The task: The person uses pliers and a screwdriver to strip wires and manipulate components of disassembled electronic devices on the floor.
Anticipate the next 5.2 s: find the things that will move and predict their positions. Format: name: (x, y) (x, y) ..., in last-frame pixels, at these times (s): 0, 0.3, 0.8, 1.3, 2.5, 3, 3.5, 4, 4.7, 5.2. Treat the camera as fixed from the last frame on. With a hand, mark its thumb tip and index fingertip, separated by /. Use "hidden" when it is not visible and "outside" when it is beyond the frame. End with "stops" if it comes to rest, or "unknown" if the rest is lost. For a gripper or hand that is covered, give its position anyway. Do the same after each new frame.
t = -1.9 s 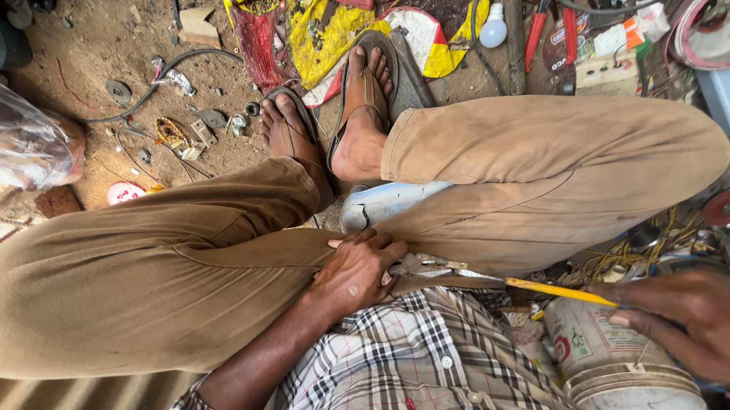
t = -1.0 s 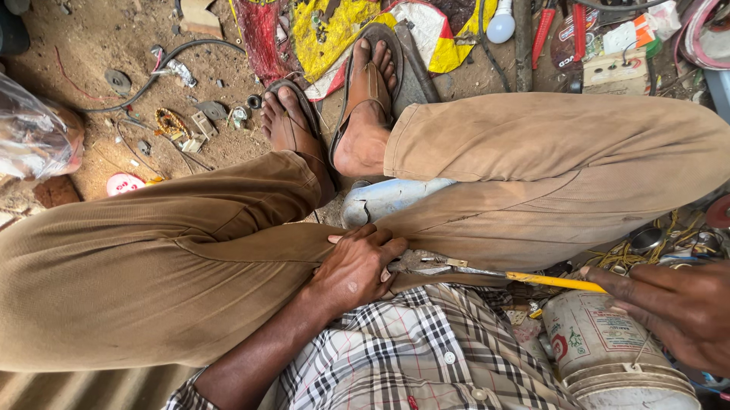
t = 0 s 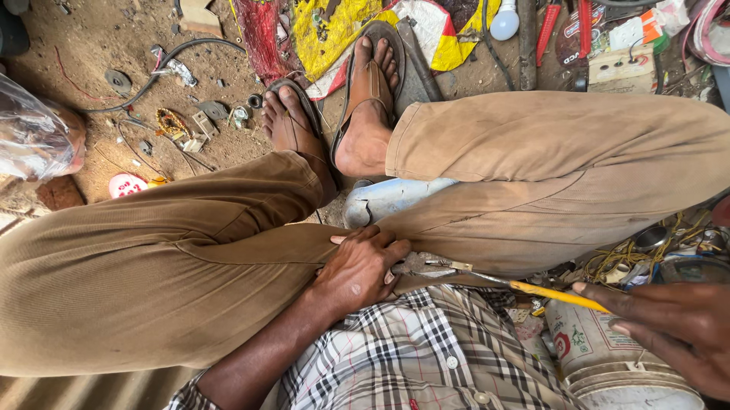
yellow screwdriver with blue handle: (573, 300) (562, 292) (580, 312) (581, 291) (579, 275) (577, 263) (561, 207) (550, 137) (442, 101) (489, 21)
pliers with pink handles: (408, 265) (405, 265) (408, 265) (410, 259) (409, 252) (408, 248) (398, 218) (395, 199) (389, 189) (352, 167)
small metal terminal: (460, 265) (457, 267) (460, 268) (461, 258) (460, 248) (458, 243) (437, 198) (426, 172) (411, 156) hidden
left hand: (392, 275)/(404, 249) (387, 276)/(402, 250) (394, 274)/(405, 248) (401, 270)/(406, 244) (398, 265)/(406, 237) (398, 260)/(404, 235) (392, 235)/(396, 196) (395, 210)/(390, 179) (407, 198)/(397, 193) (369, 161)/(370, 166)
right hand: (622, 327)/(585, 286) (633, 311)/(583, 282) (632, 340)/(594, 297) (627, 320)/(616, 275) (636, 314)/(633, 270) (638, 293)/(638, 260) (643, 230)/(613, 186) (518, 156)/(522, 132) (422, 148)/(412, 139) (445, 36)/(446, 23)

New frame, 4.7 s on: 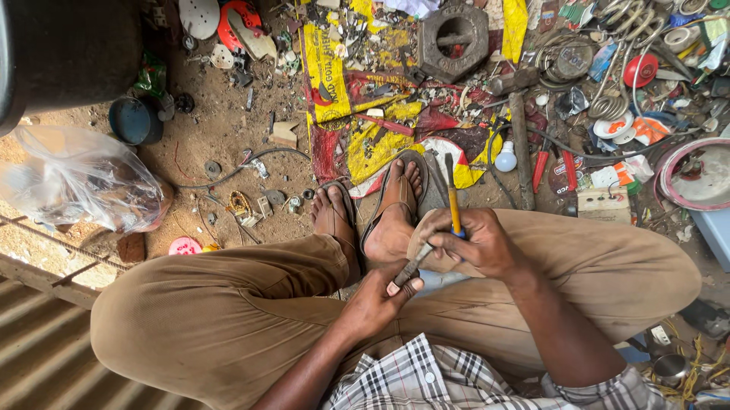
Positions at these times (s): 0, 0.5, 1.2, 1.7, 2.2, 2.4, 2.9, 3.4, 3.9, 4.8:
yellow screwdriver with blue handle: (454, 205) (491, 154) (527, 178) (685, 314) outside (668, 268) (473, 141) (486, 130) (519, 119) (426, 90)
pliers with pink handles: (405, 274) (374, 254) (321, 222) (320, 218) (318, 214) (337, 193) (330, 173) (340, 162) (338, 163) (345, 176)
left hand: (420, 283)/(412, 279) (390, 250)/(390, 255) (343, 226)/(332, 222) (340, 192)/(332, 194) (342, 215)/(338, 216) (351, 210)/(344, 208) (350, 174)/(324, 172) (356, 174)/(333, 158) (375, 158)/(367, 147) (394, 155)/(407, 156)
right hand: (436, 241)/(428, 232) (458, 160)/(459, 152) (495, 191)/(496, 185) (676, 307)/(669, 306) outside (695, 236)/(687, 224) (462, 162)/(463, 151) (477, 150)/(482, 140) (506, 141)/(506, 132) (420, 100)/(417, 98)

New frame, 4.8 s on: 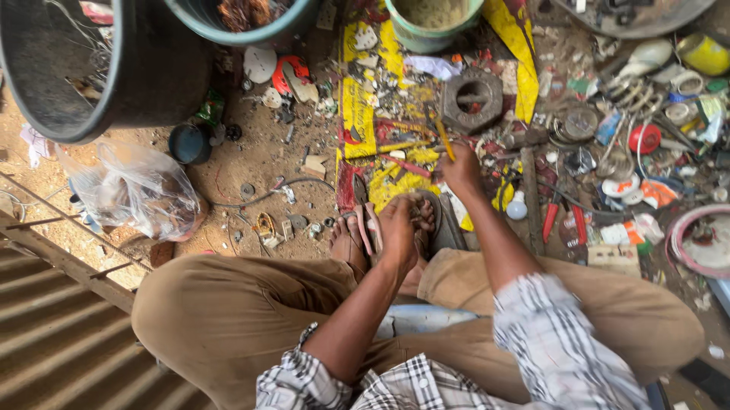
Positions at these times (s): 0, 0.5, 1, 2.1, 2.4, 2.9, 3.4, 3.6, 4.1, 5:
yellow screwdriver with blue handle: (445, 139) (436, 130) (431, 133) (485, 198) (485, 199) (491, 198) (478, 207) (483, 209) (475, 209) (486, 193)
short black wire with metal terminal: hidden hidden hidden (444, 217) (439, 216) (444, 219) (438, 222) (440, 224) (438, 229) (443, 233)
left hand: (409, 194)/(421, 195) (404, 186)/(399, 177) (410, 191)/(404, 177) (437, 228)/(439, 209) (428, 219)/(426, 211) (435, 226)/(440, 216) (430, 225)/(432, 219) (431, 231)/(433, 228) (434, 230)/(435, 232) (436, 237)/(444, 238)
right hand: (439, 147)/(436, 145) (434, 139)/(445, 133) (432, 136)/(439, 129) (456, 222)/(449, 209) (456, 227)/(447, 214) (457, 227)/(451, 215) (447, 231)/(450, 215) (451, 232)/(449, 219) (446, 235)/(447, 227) (460, 218)/(453, 213)

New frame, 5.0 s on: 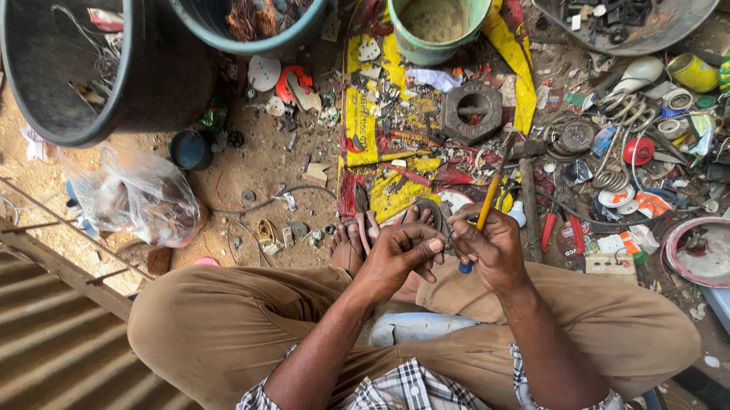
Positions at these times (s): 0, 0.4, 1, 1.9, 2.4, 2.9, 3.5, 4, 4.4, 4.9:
yellow screwdriver with blue handle: (488, 202) (480, 211) (474, 224) (434, 188) stops
pliers with pink handles: (364, 213) (364, 213) (364, 213) (373, 214) (377, 209) (452, 220) (439, 239) (434, 244) (431, 246) (445, 230)
short black wire with metal terminal: (445, 240) (430, 219) (404, 246) (343, 233) (359, 228) (392, 237) (394, 234) stops
left hand: (439, 244)/(445, 246) (422, 225)/(426, 214) (407, 255)/(405, 243) (346, 243)/(344, 229) (363, 237)/(364, 223) (391, 244)/(394, 238) (393, 242)/(396, 237) (394, 241)/(396, 238) (393, 241)/(393, 236) (396, 237)/(401, 239)
right hand: (461, 226)/(454, 222) (451, 233)/(445, 225) (462, 246)/(452, 221) (361, 234)/(365, 225) (379, 216)/(383, 218) (452, 280)/(428, 258) (458, 262)/(445, 256) (453, 265)/(440, 255) (455, 264)/(446, 259) (465, 254)/(459, 251)

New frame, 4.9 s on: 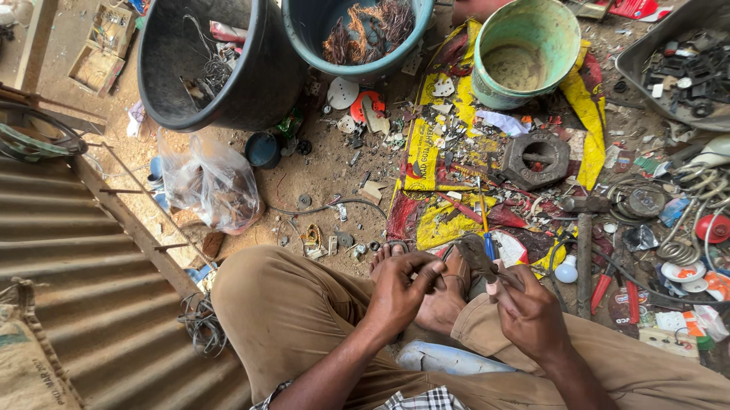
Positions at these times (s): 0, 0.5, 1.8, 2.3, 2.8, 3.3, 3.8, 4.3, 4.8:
pliers with pink handles: (486, 269) (477, 286) (469, 257) (481, 255) stops
short black wire with metal terminal: (441, 261) (440, 257) (399, 281) (403, 292) (408, 305) (414, 320) (425, 310) (433, 297) (444, 291)
left hand: (439, 263)/(442, 267) (436, 263)/(438, 261) (395, 283)/(397, 284) (437, 269)/(436, 267) (419, 257)/(418, 259) (401, 312)/(403, 317) (415, 310)/(433, 317) (426, 298)/(436, 287) (440, 291)/(449, 279)
right hand: (502, 298)/(497, 294) (494, 317)/(490, 319) (430, 266)/(432, 258) outside/(597, 408) outside (427, 349)/(439, 331) (536, 324)/(547, 317) (719, 154)/(707, 154) (493, 246)/(498, 242)

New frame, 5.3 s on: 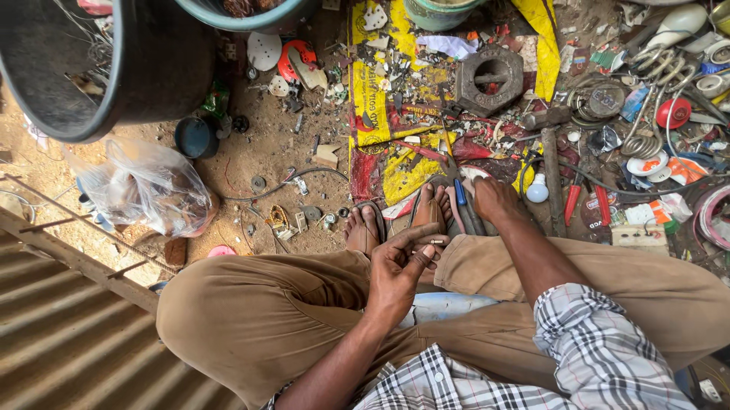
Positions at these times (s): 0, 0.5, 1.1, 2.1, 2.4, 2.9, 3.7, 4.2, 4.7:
yellow screwdriver with blue handle: (452, 157) (452, 157) (452, 157) (452, 157) (452, 157) (452, 157) (534, 215) outside outside
pliers with pink handles: (455, 188) (481, 200) (471, 265) (465, 266) (451, 256) (408, 256) (430, 308) (444, 347) (444, 360)
short black wire with metal terminal: (436, 243) (432, 234) (427, 230) (426, 230) (410, 220) (404, 229) (455, 288) (480, 342) (485, 358)
left hand: (434, 249)/(437, 225) (426, 243)/(434, 226) (419, 244)/(413, 202) (424, 247)/(422, 211) (440, 245)/(408, 210) (429, 257)/(425, 275) (453, 334)/(436, 316) (464, 384)/(439, 347) (465, 401)/(439, 357)
right hand: (476, 194)/(476, 188) (496, 223)/(476, 208) (490, 296)/(473, 290) (470, 288)/(467, 278) (450, 283)/(448, 273) (463, 231)/(462, 216) (574, 253)/(568, 227) outside outside

